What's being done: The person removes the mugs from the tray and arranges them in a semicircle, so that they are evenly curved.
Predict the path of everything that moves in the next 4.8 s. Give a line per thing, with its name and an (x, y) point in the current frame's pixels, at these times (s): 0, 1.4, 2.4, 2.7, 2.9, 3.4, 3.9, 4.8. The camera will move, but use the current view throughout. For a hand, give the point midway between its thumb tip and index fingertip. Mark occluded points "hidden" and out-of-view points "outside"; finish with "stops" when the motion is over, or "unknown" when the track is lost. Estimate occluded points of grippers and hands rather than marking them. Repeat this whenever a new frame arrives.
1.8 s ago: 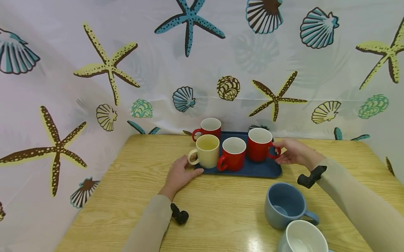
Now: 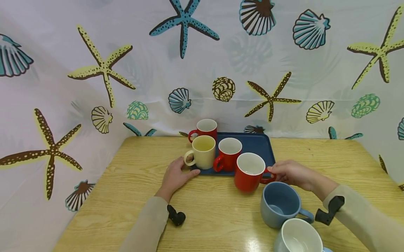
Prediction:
red mug with white interior: (249, 172) (248, 191) stops
right hand: (252, 168) (250, 178) (252, 176) (256, 173) (261, 170) (268, 159) (261, 164) (255, 165)

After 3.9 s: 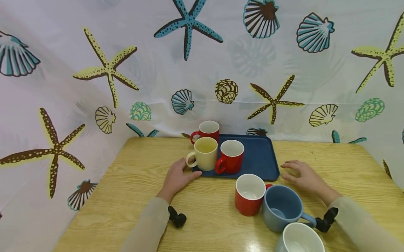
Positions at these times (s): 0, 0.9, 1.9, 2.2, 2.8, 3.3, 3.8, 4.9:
pale yellow mug: (206, 154) (206, 154) (206, 154) (206, 153) (206, 153) (207, 154) (205, 156) (198, 161)
left hand: (188, 162) (187, 162) (183, 155) (183, 153) (184, 151) (184, 149) (181, 154) (175, 158)

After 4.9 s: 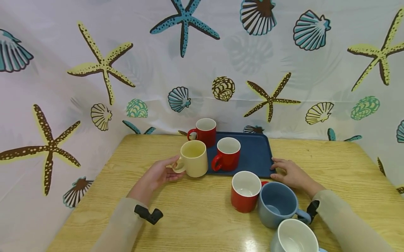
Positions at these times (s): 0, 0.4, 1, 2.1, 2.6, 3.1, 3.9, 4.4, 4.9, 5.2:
pale yellow mug: (194, 158) (193, 162) (198, 178) (215, 188) stops
left hand: (172, 156) (168, 162) (172, 175) (186, 181) (187, 180) (189, 180) (191, 168) (195, 159) (199, 154) (201, 153)

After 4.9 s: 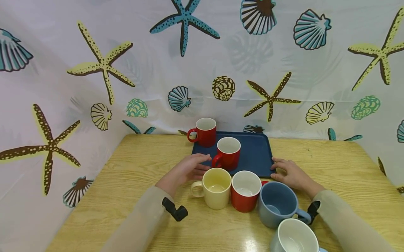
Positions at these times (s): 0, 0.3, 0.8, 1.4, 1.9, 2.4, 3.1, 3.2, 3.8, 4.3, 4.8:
red mug with white interior: (229, 153) (229, 153) (228, 154) (228, 154) (226, 154) (220, 153) (207, 152) (205, 152) (195, 157) (184, 164) (180, 173)
left hand: (199, 154) (201, 153) (205, 153) (205, 154) (202, 153) (197, 152) (185, 152) (183, 152) (171, 158) (162, 165) (156, 173)

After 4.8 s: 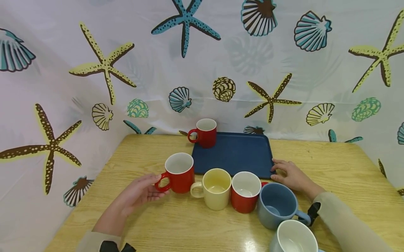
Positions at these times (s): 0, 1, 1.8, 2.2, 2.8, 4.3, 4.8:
red mug with white interior: (180, 173) (170, 191) (187, 206) (190, 205) stops
left hand: (156, 174) (146, 191) (159, 203) (162, 203) (165, 201) (173, 165) (175, 153)

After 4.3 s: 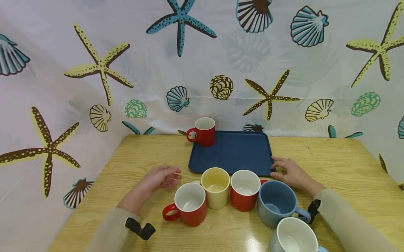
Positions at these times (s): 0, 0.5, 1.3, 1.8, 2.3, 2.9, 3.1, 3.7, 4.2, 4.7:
red mug with white interior: (205, 132) (205, 132) (205, 132) (205, 132) (205, 132) (207, 132) (207, 132) (204, 135) (202, 138) (197, 142)
left hand: (171, 165) (174, 153) (176, 133) (177, 130) (183, 131) (186, 130) (188, 131) (184, 134) (180, 137) (175, 140)

